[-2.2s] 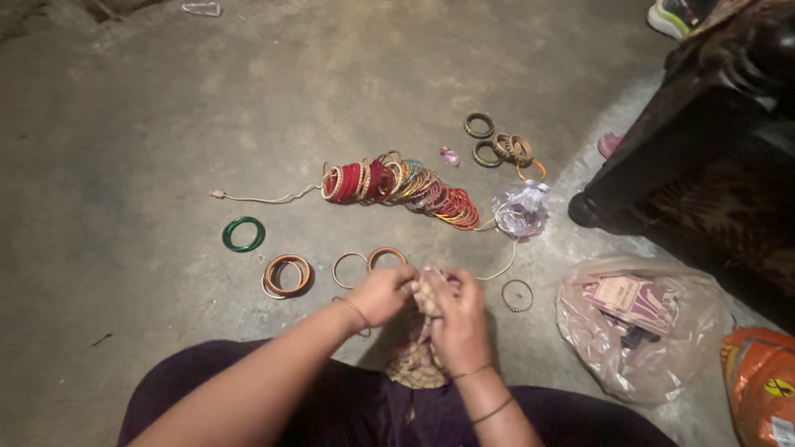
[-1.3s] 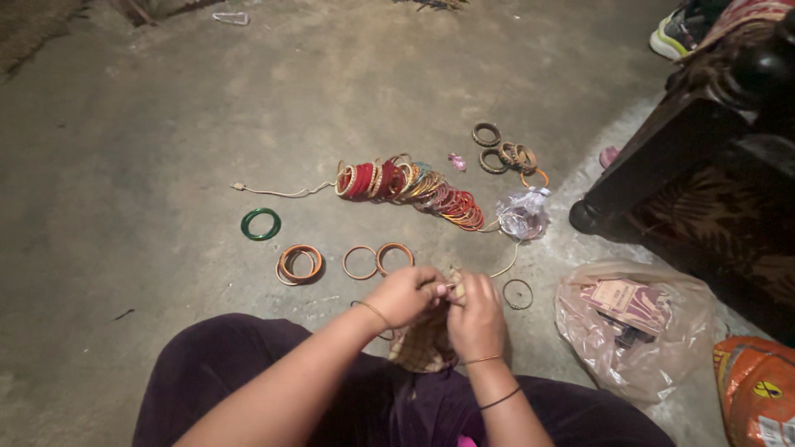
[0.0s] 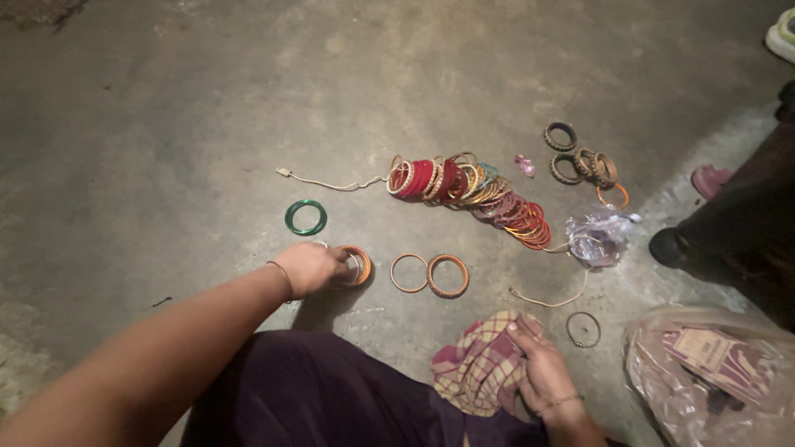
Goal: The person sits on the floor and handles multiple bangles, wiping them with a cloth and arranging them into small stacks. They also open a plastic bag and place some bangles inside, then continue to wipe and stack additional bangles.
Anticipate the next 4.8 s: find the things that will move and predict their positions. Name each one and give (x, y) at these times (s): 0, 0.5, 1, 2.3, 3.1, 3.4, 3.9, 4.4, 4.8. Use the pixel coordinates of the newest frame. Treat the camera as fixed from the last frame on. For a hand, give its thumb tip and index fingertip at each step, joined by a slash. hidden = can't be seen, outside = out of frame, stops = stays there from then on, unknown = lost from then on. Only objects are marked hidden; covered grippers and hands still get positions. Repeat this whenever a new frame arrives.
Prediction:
checked cloth: (479, 363) (475, 363) (468, 359) (476, 375) (462, 366) (471, 367) (472, 356) (467, 366) (463, 368)
wide orange patterned bangle: (447, 276) (447, 276) (447, 268) (513, 324) (501, 313) (520, 318) (389, 233) (360, 249) (358, 252)
left hand: (328, 275)/(342, 278) (348, 285)/(346, 268) (430, 281)/(436, 282) (497, 336)/(499, 328) (493, 325)/(493, 326) (508, 331)/(514, 333) (382, 258)/(382, 250) (342, 281)/(351, 268) (343, 279)/(351, 272)
right hand: (510, 326)/(505, 309) (505, 327)/(500, 314) (501, 322)/(504, 312) (508, 318)/(506, 288) (505, 322)/(505, 296) (510, 299)/(499, 296) (494, 323)/(484, 312) (493, 335)/(484, 318) (491, 338)/(487, 321)

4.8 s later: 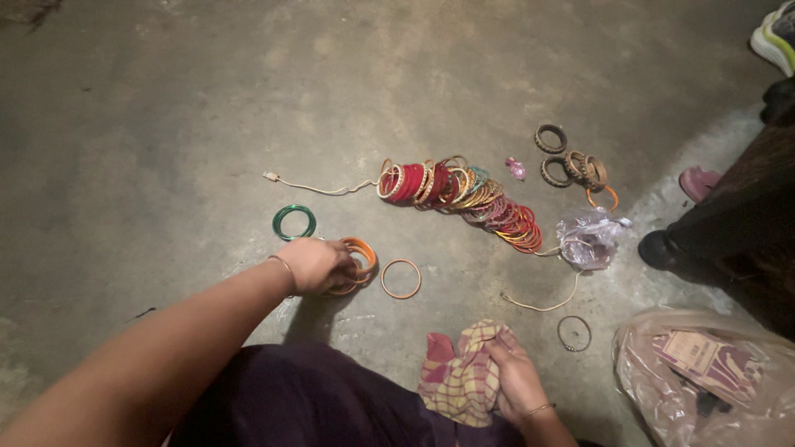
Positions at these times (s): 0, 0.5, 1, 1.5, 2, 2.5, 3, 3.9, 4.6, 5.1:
checked cloth: (462, 374) (459, 374) (454, 356) (453, 356) (450, 361) (457, 365) (477, 364) (505, 358) stops
thin orange bangle: (400, 279) (400, 279) (462, 271) (507, 330) (496, 333) (513, 329) (351, 226) hidden hidden hidden
stack of orange bangles: (344, 276) (344, 276) (344, 276) (344, 276) (344, 276) (344, 276) (344, 276) (357, 262) (336, 269) (336, 278)
left hand: (339, 284)/(347, 276) (402, 259)/(405, 257) (443, 280)/(438, 276) (487, 333)/(491, 329) (483, 336)/(487, 341) (494, 344)/(505, 346) (345, 247)/(351, 240) (350, 275)/(360, 266) (323, 290)/(335, 282) (321, 290)/(325, 290)
right hand: (490, 343)/(485, 325) (487, 339)/(480, 325) (500, 334)/(512, 293) (510, 330)/(512, 305) (503, 336)/(500, 305) (488, 329)/(477, 320) (511, 335)/(533, 302) (365, 304)/(364, 299) stops

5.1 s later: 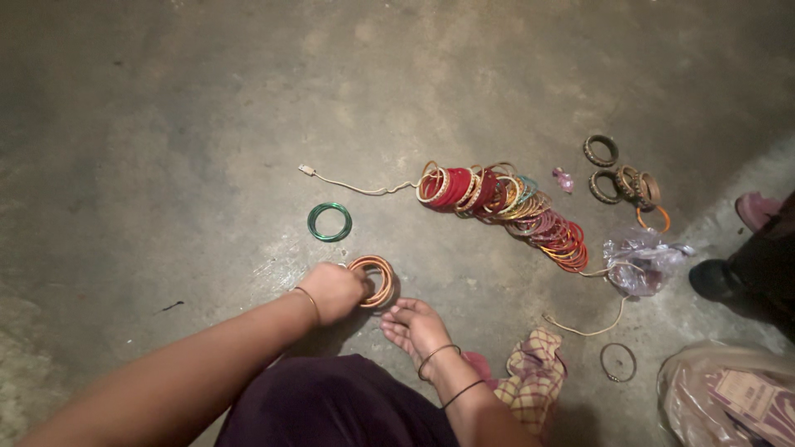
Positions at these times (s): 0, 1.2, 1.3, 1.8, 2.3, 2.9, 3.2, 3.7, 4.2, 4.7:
checked cloth: (529, 377) (529, 377) (529, 377) (529, 377) (529, 377) (529, 377) (529, 377) (529, 377) (529, 377) (556, 381)
stack of orange bangles: (371, 282) (316, 140) (332, 143) (385, 167) (404, 200) (401, 177) (405, 165) stops
white USB cable: (360, 191) (368, 182) (372, 179) (363, 141) (389, 154) (393, 121) (381, 148) (359, 175) (349, 168) (349, 168)
small knotted clear plastic bag: (641, 262) (641, 262) (641, 262) (641, 262) (641, 262) (641, 262) (641, 262) (641, 262) (639, 264) (739, 221)
left hand: (356, 294)/(358, 294) (333, 158)/(326, 166) (350, 163)/(344, 171) (381, 135)/(377, 168) (389, 150)/(396, 145) (395, 137)/(409, 134) (366, 125)/(374, 122) (336, 170)/(339, 167) (389, 227)/(385, 210) (578, 399)/(583, 384)
right hand: (396, 309)/(394, 303) (389, 197)/(385, 191) (388, 194)/(384, 188) (397, 186)/(392, 177) (420, 190)/(427, 180) (411, 195)/(414, 162) (395, 188)/(412, 150) (515, 285)/(528, 253) (650, 261)/(667, 249) outside

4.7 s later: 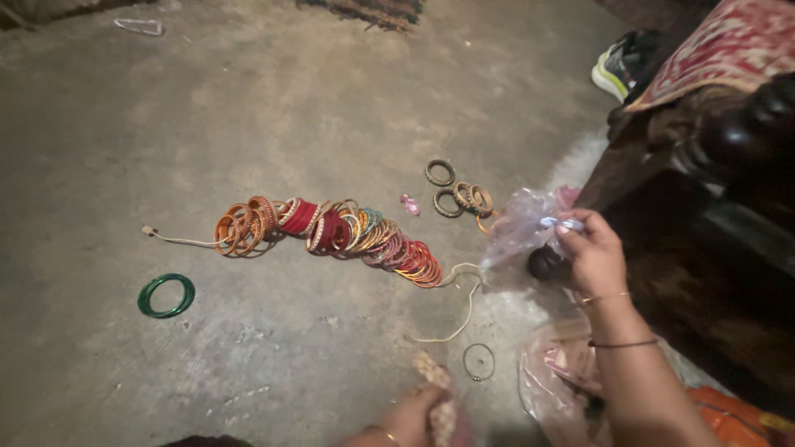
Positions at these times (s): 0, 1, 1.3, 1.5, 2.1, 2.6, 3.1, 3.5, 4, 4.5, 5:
checked cloth: (439, 400) (455, 436) stops
small knotted clear plastic bag: (524, 227) (369, 411) (365, 407) (358, 415) (358, 416) (357, 412) (360, 406) (366, 407) (369, 396) (358, 400) (358, 401)
left hand: (452, 413)/(458, 396) (373, 375)/(374, 354) (361, 369)/(366, 354) (363, 372)/(365, 359) (364, 375)/(370, 358) (362, 369)/(366, 357) (360, 371)/(367, 357) (366, 376)/(370, 363) (373, 357)/(380, 345) (375, 345)/(373, 342) (375, 344)/(375, 343)
right hand: (560, 229)/(561, 219) (387, 367)/(395, 337) (390, 374)/(379, 353) (381, 391)/(382, 376) (387, 373)/(388, 364) (379, 372)/(383, 359) (395, 357)/(391, 340) (409, 342)/(404, 342) (419, 351)/(423, 343) (365, 376)/(384, 353) (381, 371)/(379, 358)

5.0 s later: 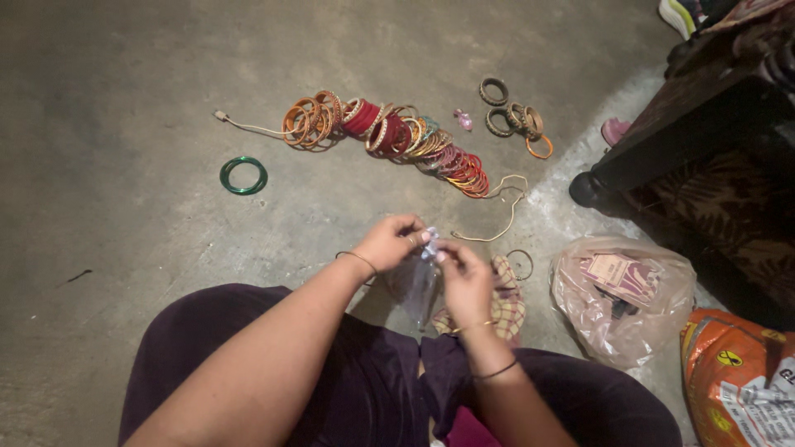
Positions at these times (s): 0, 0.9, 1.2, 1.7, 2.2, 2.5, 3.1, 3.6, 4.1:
left hand: (429, 236)/(426, 238) (431, 241)/(430, 234) (429, 249)/(429, 241) (425, 233)/(429, 230) (420, 230)/(425, 226) (420, 235)/(421, 217) (422, 245)/(425, 234) (420, 244)/(420, 236) (418, 245)/(416, 238)
right hand: (437, 253)/(436, 243) (428, 253)/(444, 232) (448, 258)/(459, 240) (439, 244)/(445, 240) (434, 239)/(434, 224) (437, 235)/(437, 230) (439, 234)/(433, 239) (433, 261)/(434, 255) (431, 253)/(431, 220)

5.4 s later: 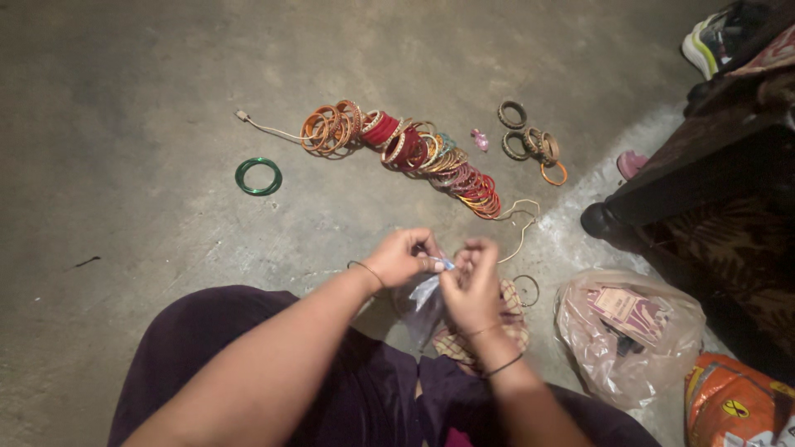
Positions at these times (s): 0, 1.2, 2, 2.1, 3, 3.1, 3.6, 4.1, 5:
small knotted clear plastic bag: (421, 300) (424, 296) (419, 307) (418, 306) (428, 295) (428, 295) (419, 285) (422, 293) (417, 278)
left hand: (441, 268)/(434, 261) (438, 264)/(432, 256) (431, 274)/(427, 265) (436, 268)/(433, 262) (437, 259)/(435, 258) (435, 255)/(435, 256) (428, 242)/(429, 244) (433, 263)/(434, 255) (412, 226)/(416, 229)
right hand: (446, 269)/(467, 243) (453, 267)/(454, 265) (446, 280)/(450, 272) (446, 279)/(449, 272) (461, 282)/(462, 276) (462, 279)/(463, 273) (452, 284)/(456, 277) (451, 280)/(453, 265) (463, 299)/(459, 277)

